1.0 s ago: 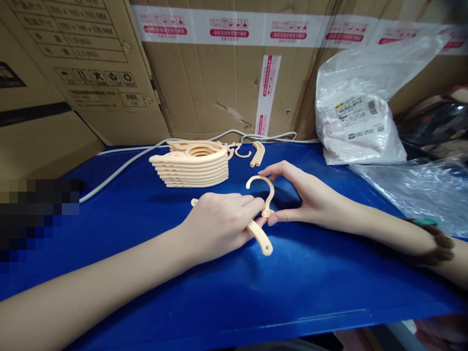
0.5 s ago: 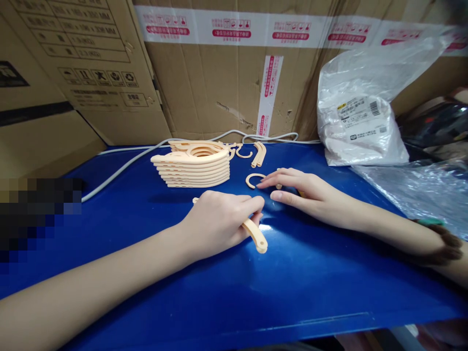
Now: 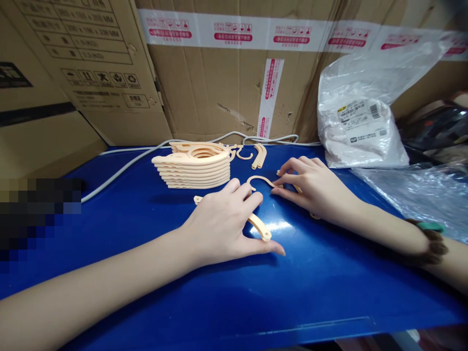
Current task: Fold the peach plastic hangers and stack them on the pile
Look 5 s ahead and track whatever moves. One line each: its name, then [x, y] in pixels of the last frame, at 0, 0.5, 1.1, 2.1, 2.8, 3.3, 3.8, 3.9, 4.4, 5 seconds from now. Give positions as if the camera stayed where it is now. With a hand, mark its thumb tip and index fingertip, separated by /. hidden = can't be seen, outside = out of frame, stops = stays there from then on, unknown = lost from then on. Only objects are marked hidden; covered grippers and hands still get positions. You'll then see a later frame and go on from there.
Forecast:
peach curved hanger arm: [237, 209] [239, 206] [240, 199] [233, 204] [231, 213] [231, 214] [235, 210] stops
peach hanger hook: [266, 181] [277, 170] [276, 167] [277, 171] [278, 174] [279, 174] [282, 174] [283, 174] [279, 178] [279, 178]
left hand: [285, 254]/[256, 210] [284, 259]/[262, 205] [258, 201]/[250, 211] [257, 205]/[250, 212] [257, 209]/[245, 216] [255, 214]/[246, 220] [261, 213]/[252, 221] [262, 211]/[254, 219] [267, 213]/[264, 212] [267, 215]/[259, 218]
right hand: [273, 191]/[274, 187] [277, 189]/[284, 194] [277, 181]/[286, 190] [273, 190]/[274, 191] [275, 184]/[274, 186] [275, 187]/[277, 182] [278, 188]/[280, 182] [278, 188]/[281, 182] [277, 189]/[268, 173] [278, 192]/[269, 175]

